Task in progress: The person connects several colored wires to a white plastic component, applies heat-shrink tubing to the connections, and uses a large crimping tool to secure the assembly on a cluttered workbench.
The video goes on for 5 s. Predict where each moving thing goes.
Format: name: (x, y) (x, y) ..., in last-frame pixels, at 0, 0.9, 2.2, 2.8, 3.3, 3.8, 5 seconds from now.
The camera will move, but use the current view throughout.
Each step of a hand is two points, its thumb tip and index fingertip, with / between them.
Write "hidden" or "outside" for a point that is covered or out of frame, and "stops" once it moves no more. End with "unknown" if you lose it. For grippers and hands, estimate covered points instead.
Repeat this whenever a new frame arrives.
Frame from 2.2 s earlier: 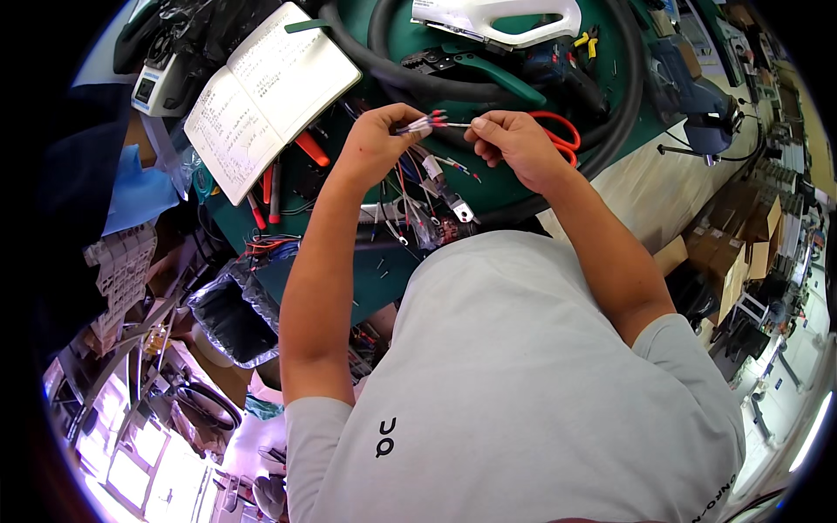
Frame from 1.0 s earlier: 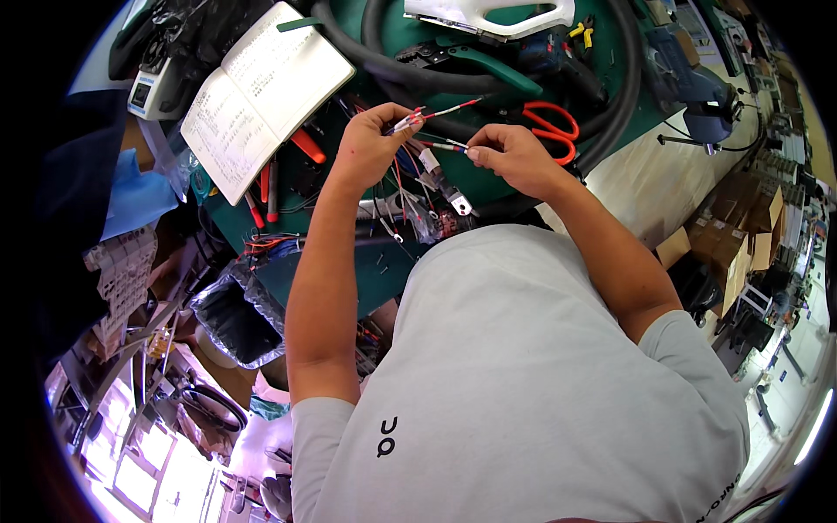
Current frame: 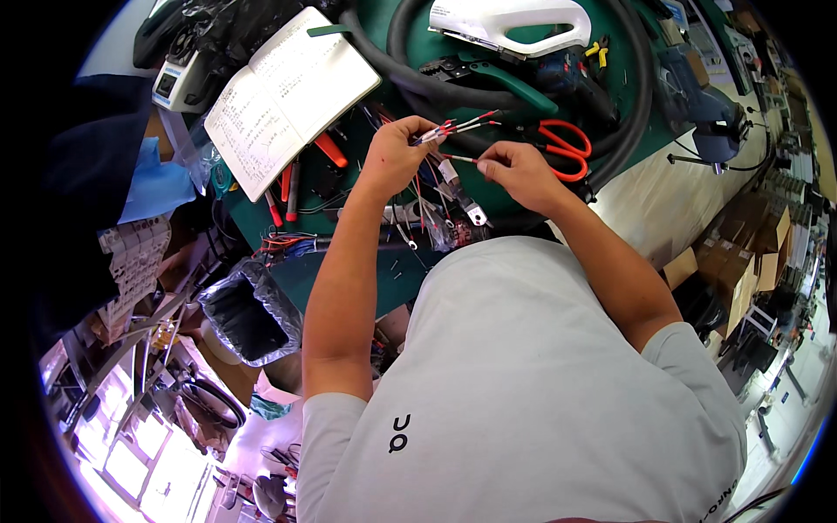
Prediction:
bundle of thin wires with white sleeves and colored ferrules: (442, 132) (430, 113) (438, 128) (436, 134) (434, 131) stops
left hand: (443, 137)/(442, 135) (428, 119)/(429, 127) (434, 132)/(431, 139) stops
right hand: (480, 165)/(481, 166) (468, 201)/(461, 189) (477, 128)/(483, 128) (478, 122)/(479, 125) (481, 158)/(487, 158) (458, 209)/(466, 199) (460, 211)/(465, 196)

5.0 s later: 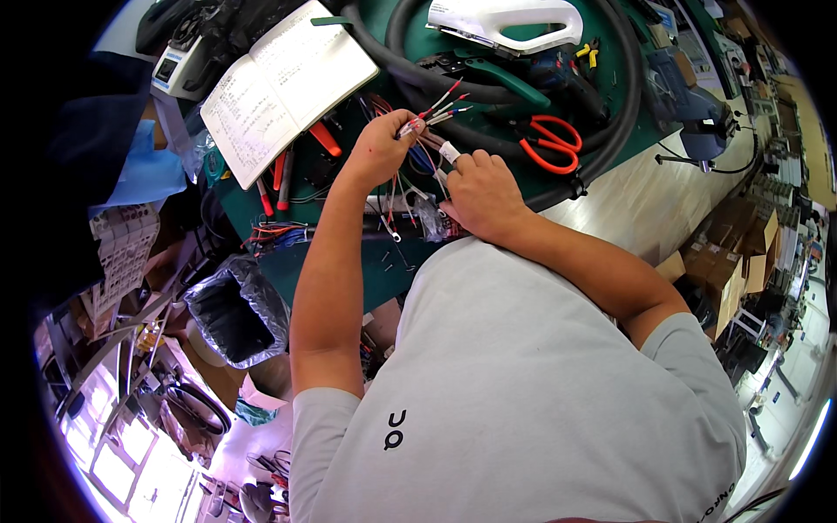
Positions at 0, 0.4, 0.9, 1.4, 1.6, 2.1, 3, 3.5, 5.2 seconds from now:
bundle of thin wires with white sleeves and colored ferrules: (426, 118) (427, 118) (437, 133) (433, 131) (433, 131) (434, 132) (433, 129) (431, 127) (436, 134)
right hand: (453, 202)/(458, 188) (465, 188)/(465, 180) (470, 154)/(472, 153) (474, 139)/(476, 139) (472, 142)/(473, 143) (475, 155)/(477, 149) (473, 133)/(476, 128) (471, 130)/(473, 125) (470, 142)/(471, 140)

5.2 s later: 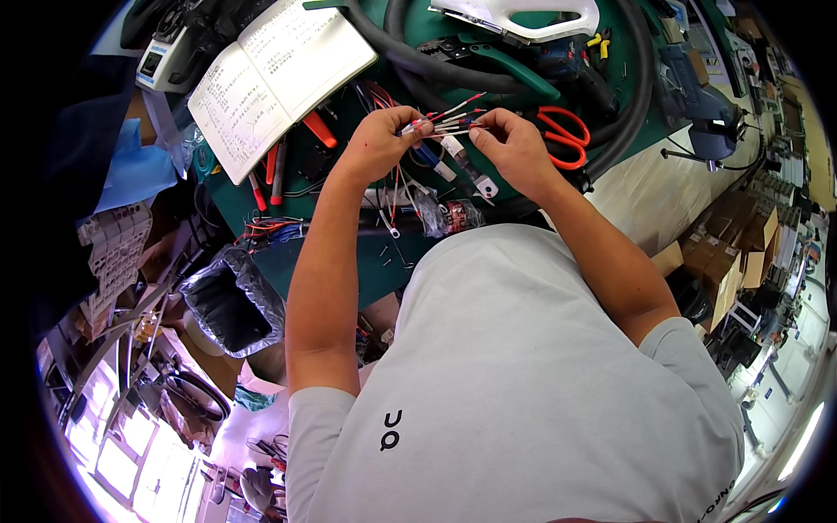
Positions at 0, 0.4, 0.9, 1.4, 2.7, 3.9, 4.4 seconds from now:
bundle of thin wires with white sleeves and colored ferrules: (437, 124) (438, 124) (438, 125) (440, 127) (411, 119) stops
left hand: (435, 124)/(426, 134) (434, 124)/(429, 134) (434, 124)/(429, 135) (433, 127)/(426, 130) (414, 118)/(409, 125) (404, 122)/(400, 131) (404, 122)/(405, 127)
right hand: (473, 134)/(474, 131) (471, 128)/(471, 129) (473, 129)/(472, 129) (475, 135)/(474, 136) (478, 277)/(483, 273) (451, 292)/(455, 288) (449, 259)/(452, 255)

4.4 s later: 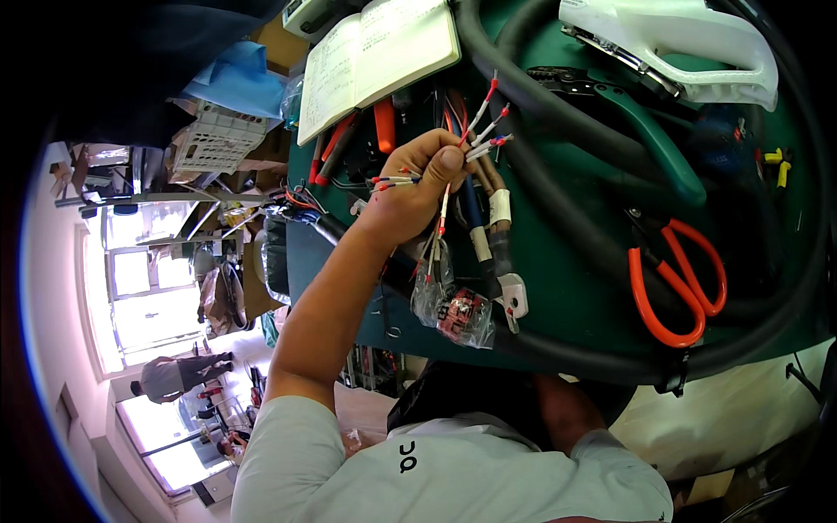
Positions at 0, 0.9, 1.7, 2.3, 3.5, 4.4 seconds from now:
bundle of thin wires with white sleeves and colored ferrules: (468, 146) (499, 122) (507, 108) (455, 81) (440, 68) (478, 72)
left hand: (456, 149)/(469, 163) (497, 123)/(508, 143) (501, 113)/(510, 134) (466, 85)/(478, 108) (451, 74)/(472, 95) (485, 79)/(503, 112)
right hand: (505, 361)/(513, 359) (571, 371)/(574, 368) (569, 422)/(580, 411) (477, 322)/(476, 309) (512, 173)/(511, 161) (543, 178)/(544, 161)

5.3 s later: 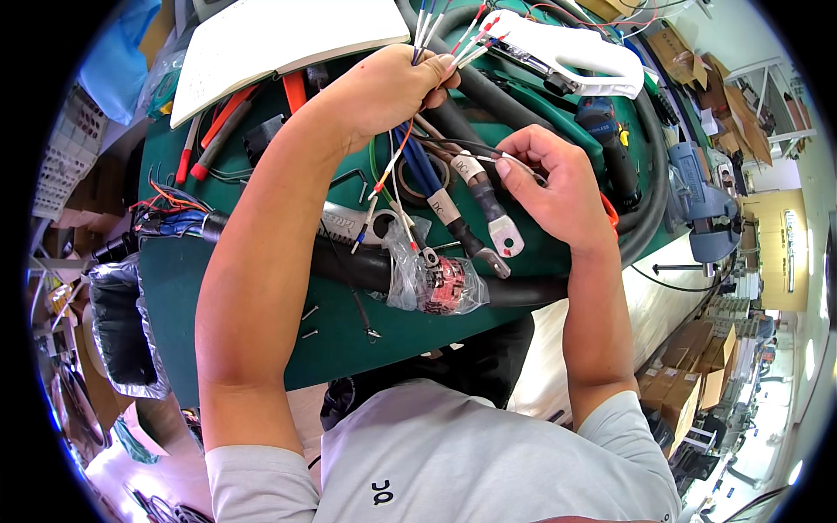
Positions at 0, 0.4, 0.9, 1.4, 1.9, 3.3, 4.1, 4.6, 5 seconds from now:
bundle of thin wires with white sleeves and colored ferrules: (445, 58) (448, 58) (455, 72) (460, 73) (464, 78) (484, 73) (450, 76) (444, 74) (453, 78)
left hand: (458, 61)/(450, 94) (459, 63)/(449, 96) (460, 76)/(448, 106) (459, 80)/(444, 112) (466, 85)/(442, 116) (471, 97)/(462, 102) (453, 82)/(442, 109) stops
right hand: (500, 165)/(503, 156) (512, 158)/(517, 152) (529, 132)/(526, 142) (530, 125)/(529, 152) (533, 129)/(526, 131) (542, 124)/(536, 132) (542, 152)/(550, 146) (425, 220)/(408, 196) (492, 174)/(491, 162)

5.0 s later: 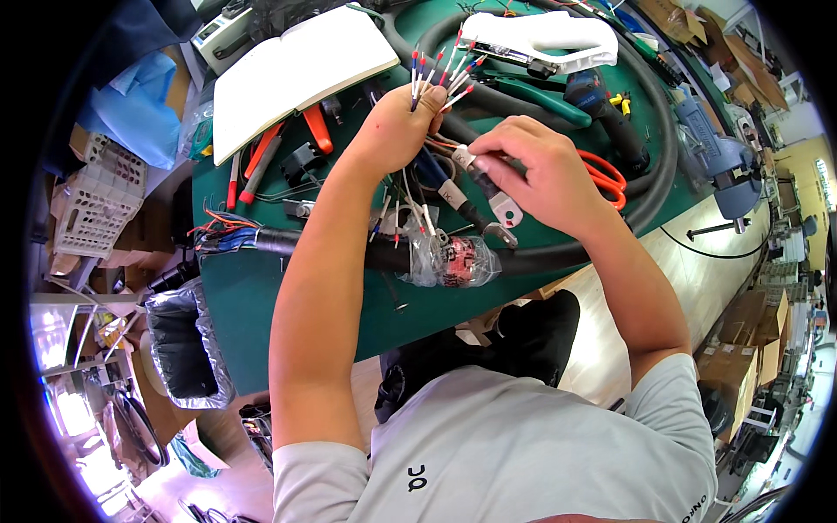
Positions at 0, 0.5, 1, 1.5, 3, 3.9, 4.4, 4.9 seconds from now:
bundle of thin wires with white sleeves and colored ferrules: (441, 86) (446, 93) (455, 97) (466, 108) (462, 98) (468, 101) (457, 92) (449, 86)
left hand: (444, 89)/(440, 117) (449, 92)/(437, 122) (457, 101)/(443, 121) (460, 112)/(446, 121) (467, 109)/(452, 124) (463, 111)/(453, 125) (457, 102)/(442, 121) (446, 97)/(440, 115)
right hand: (484, 160)/(480, 149) (502, 149)/(507, 145) (501, 142)/(504, 139) (493, 145)/(496, 136) (437, 241)/(444, 226) (524, 109)/(519, 105) (520, 128)/(519, 120) (508, 132)/(509, 128)

